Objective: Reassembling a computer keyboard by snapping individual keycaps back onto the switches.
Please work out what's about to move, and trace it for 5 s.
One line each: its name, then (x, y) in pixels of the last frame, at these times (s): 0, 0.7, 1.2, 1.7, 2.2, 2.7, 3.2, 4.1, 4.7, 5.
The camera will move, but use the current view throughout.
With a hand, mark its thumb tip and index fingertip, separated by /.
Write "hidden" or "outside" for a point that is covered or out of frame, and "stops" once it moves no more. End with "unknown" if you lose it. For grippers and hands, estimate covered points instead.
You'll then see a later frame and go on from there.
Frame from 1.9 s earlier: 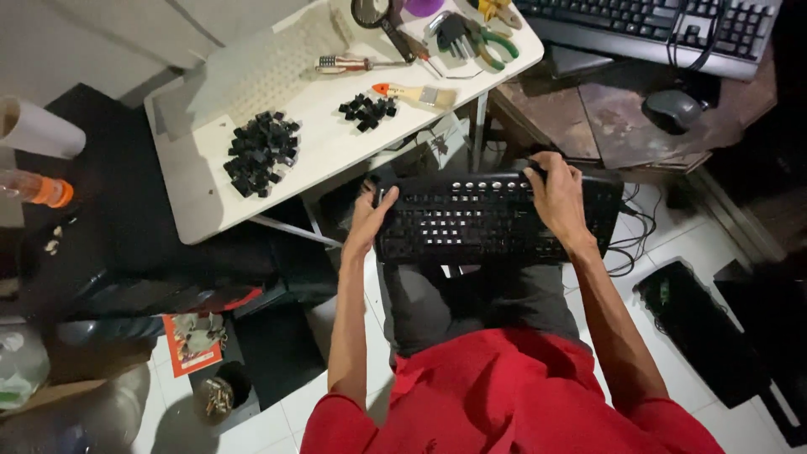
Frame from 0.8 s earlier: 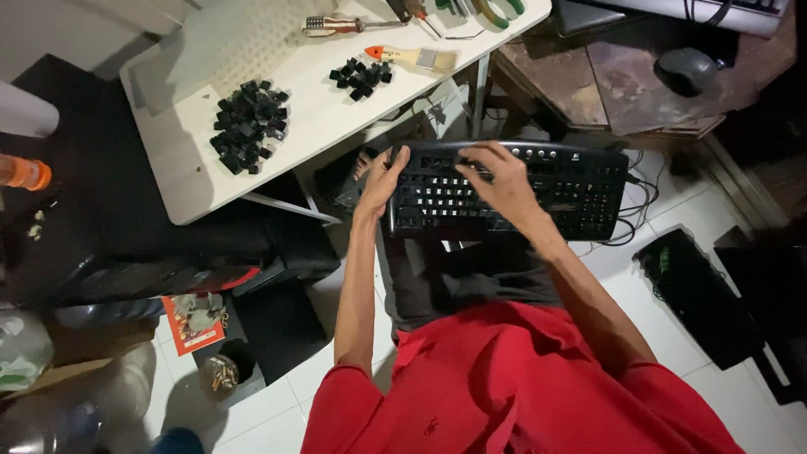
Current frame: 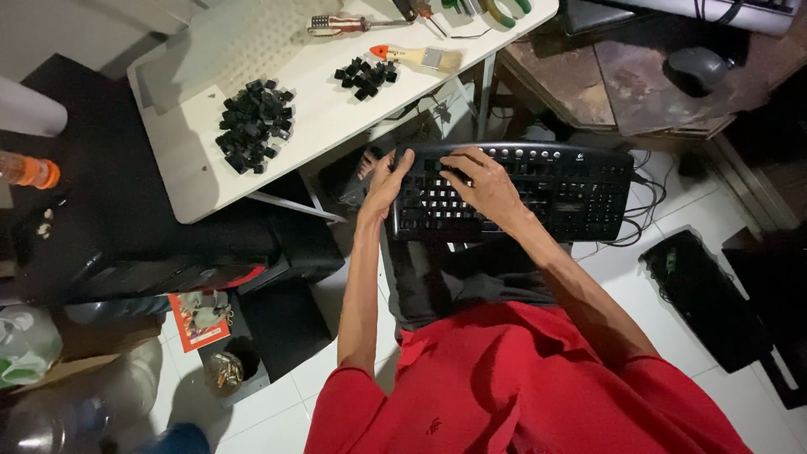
black keyboard with missing keys: (511, 194) (509, 199) (513, 197) (514, 198) (511, 202) (490, 213) (491, 224) (477, 207) (484, 211) (490, 191)
left hand: (416, 152)/(415, 161) (429, 169)/(416, 163) (435, 180)/(421, 177) (435, 184)/(418, 182) (439, 186)/(414, 183) (430, 203)/(402, 194) (425, 219)/(397, 212) (462, 272)/(444, 287) (511, 276)/(493, 267) (515, 235)/(500, 214)
right hand: (446, 172)/(443, 163) (442, 180)/(442, 173) (439, 187)/(440, 178) (438, 188)/(435, 182) (439, 192)/(437, 156) (430, 205)/(426, 163) (431, 220)/(431, 185) (466, 263)/(468, 252) (505, 251)/(500, 233) (510, 204)/(508, 194)

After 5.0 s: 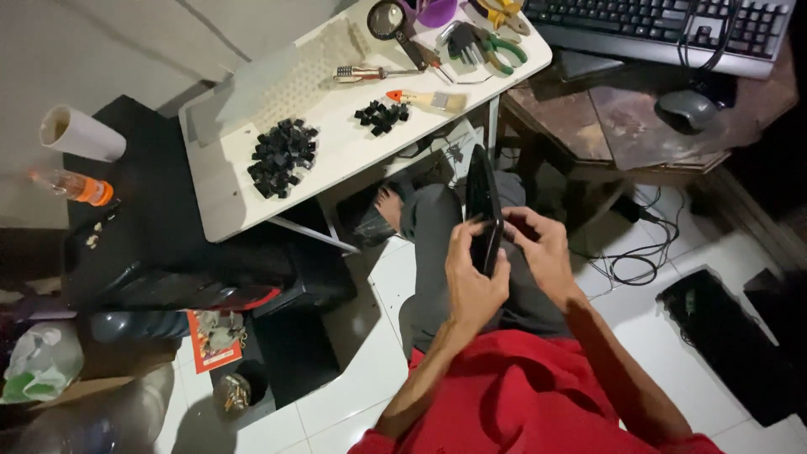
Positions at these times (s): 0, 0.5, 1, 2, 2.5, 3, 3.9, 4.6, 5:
black keyboard with missing keys: (483, 212) (495, 212) (492, 221) (489, 223) (474, 224) (433, 232) (441, 231) (468, 223) (466, 220)
black keycap: hidden hidden hidden hidden hidden hidden (401, 129) (426, 135) (451, 148)
left hand: (504, 248)/(489, 228) (532, 239)/(511, 202) (520, 224)/(488, 192) (520, 241)/(492, 204) (491, 244)/(468, 207) (391, 258)/(382, 248) (335, 259)/(348, 244) (364, 230)/(364, 230) (364, 215)/(366, 209)
right hand: (504, 227)/(501, 218) (517, 205)/(515, 199) (502, 193)/(501, 193) (500, 208)/(499, 211) (495, 210)/(492, 213) (453, 200)/(454, 192) (412, 136)/(402, 124) (433, 133)/(421, 122) (459, 149)/(451, 137)

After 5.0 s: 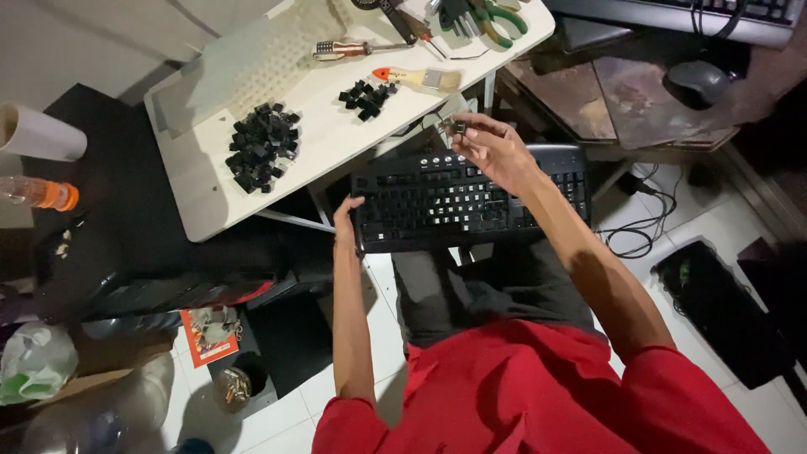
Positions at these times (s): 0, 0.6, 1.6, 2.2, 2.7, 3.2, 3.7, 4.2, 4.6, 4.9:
black keyboard with missing keys: (469, 201) (468, 201) (459, 211) (456, 212) (443, 210) (444, 213) (445, 218) (446, 219) (444, 214) (446, 208)
black keycap: (458, 129) (472, 143) (533, 154) (538, 148) (542, 151) (528, 163) (506, 177) (505, 180) (504, 177) (504, 167)
left hand: (359, 199)/(361, 192) (369, 173)/(350, 179) (482, 162)/(464, 152) (467, 164)/(454, 157) (447, 161)/(441, 158) (451, 163)/(441, 162) (488, 162)/(476, 162) (495, 169)/(490, 164) (491, 168)/(494, 161) (491, 162)/(495, 148)
right hand: (467, 131)/(458, 115) (477, 144)/(469, 132) (534, 154)/(533, 148) (541, 154)/(541, 137) (544, 153)/(543, 144) (528, 166)/(526, 153) (509, 183)/(506, 174) (509, 187)/(509, 180) (508, 186)/(506, 176) (504, 173)/(509, 162)

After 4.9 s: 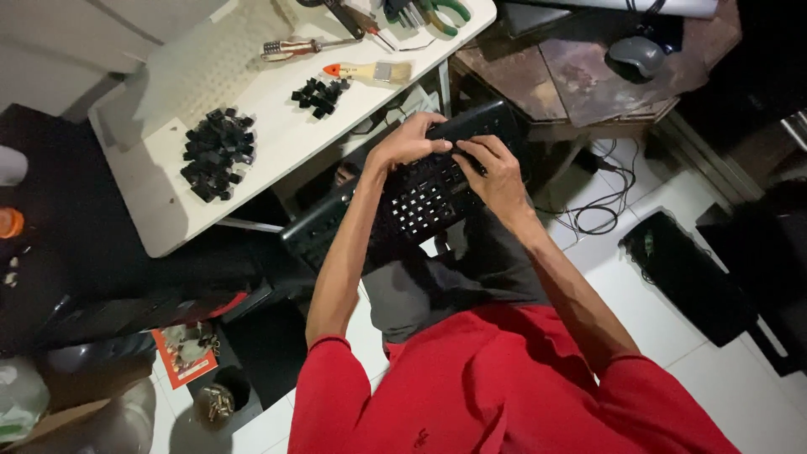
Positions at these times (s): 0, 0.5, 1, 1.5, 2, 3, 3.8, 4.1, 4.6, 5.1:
black keyboard with missing keys: (406, 197) (418, 196) (413, 197) (403, 203) (406, 213) (405, 220) (404, 224) (405, 226) (405, 225) (409, 218)
black keycap: (455, 150) (445, 132) (439, 135) (433, 135) (430, 143) (429, 148) (417, 149) stops
left hand: (446, 147)/(449, 133) (436, 135)/(431, 123) (430, 138)/(421, 125) (429, 134)/(421, 128) (422, 144)/(412, 137) (419, 148)/(414, 145) (406, 150)/(402, 149) stops
right hand: (456, 156)/(459, 145) (444, 136)/(450, 125) (439, 144)/(441, 124) (435, 141)/(432, 127) (432, 149)/(428, 135) (431, 152)/(428, 142) (421, 153)/(414, 144) (423, 154)/(416, 148) (424, 153)/(415, 146) (415, 161)/(414, 142)

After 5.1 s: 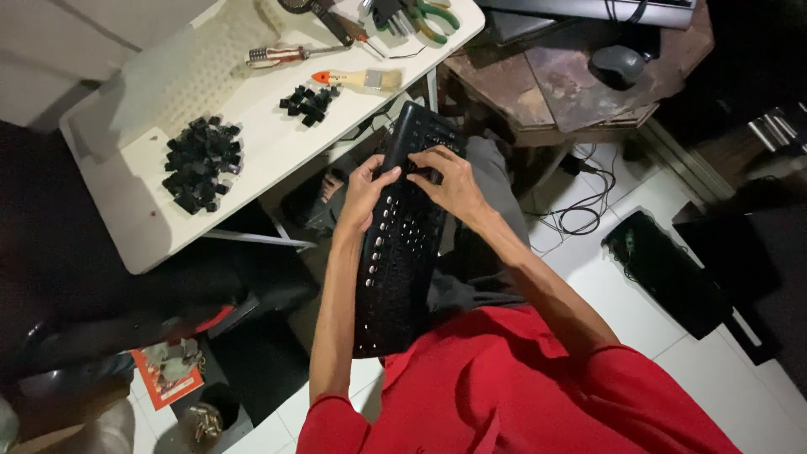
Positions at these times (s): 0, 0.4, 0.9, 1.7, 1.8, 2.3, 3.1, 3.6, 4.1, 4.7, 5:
black keyboard with missing keys: (403, 233) (403, 229) (402, 231) (401, 235) (401, 234) (402, 239) (394, 250) (393, 251) (398, 237) (402, 233) (412, 232)
black keycap: (411, 166) (415, 167) (408, 171) (411, 172) (411, 173) (413, 174) (399, 178) (399, 178) hidden hidden hidden
left hand: (405, 169)/(398, 164) (394, 171)/(390, 163) (399, 171)/(397, 163) (406, 173)/(401, 165) (405, 175)/(400, 166) (408, 177)/(401, 166) (393, 181)/(384, 172) (393, 184)/(386, 176) (381, 192)/(377, 179) (384, 188)/(391, 178) (396, 182)/(395, 170)
right hand: (410, 176)/(410, 158) (412, 179)/(413, 155) (410, 176)/(410, 163) (412, 177)/(414, 169) (411, 179)/(415, 172) (414, 179)/(418, 171) (398, 183)/(398, 177) (402, 182)/(400, 181) (405, 176)/(416, 103) (417, 164)/(419, 110) (432, 155)/(441, 114)

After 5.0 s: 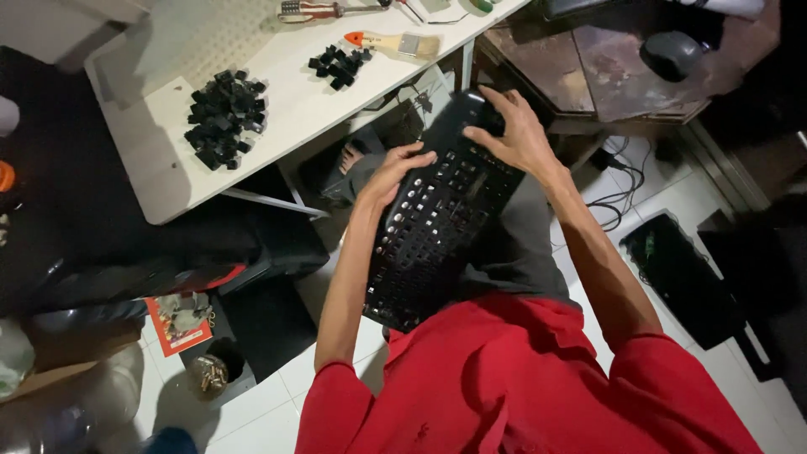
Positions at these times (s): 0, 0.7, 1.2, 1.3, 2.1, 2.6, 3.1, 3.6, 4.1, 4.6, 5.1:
black keyboard with missing keys: (436, 212) (446, 231) (449, 230) (450, 231) (458, 229) (458, 229) (447, 235) (455, 215) (471, 180) stops
black keycap: hidden hidden (370, 56) (388, 66) (440, 122) (445, 134) (492, 132) (534, 125) (509, 144) (437, 188) (436, 190)
left hand: (427, 159)/(425, 147) (379, 75)/(377, 50) (380, 61)/(373, 44) (397, 72)/(392, 60) (427, 121)/(437, 118) (427, 145)/(438, 138) (435, 201)/(425, 192) (437, 187)/(428, 178) (446, 155)/(447, 150) (431, 174)/(432, 159) (431, 170)/(430, 158)
right hand: (469, 134)/(483, 92) (503, 147)/(520, 122) (506, 141)/(525, 113) (501, 135)/(518, 106) (442, 128)/(445, 113) (449, 134)/(456, 120) (488, 137)/(492, 122) (533, 130)/(539, 118) (505, 149)/(514, 136) (438, 197)/(443, 185) (435, 198)/(441, 188)

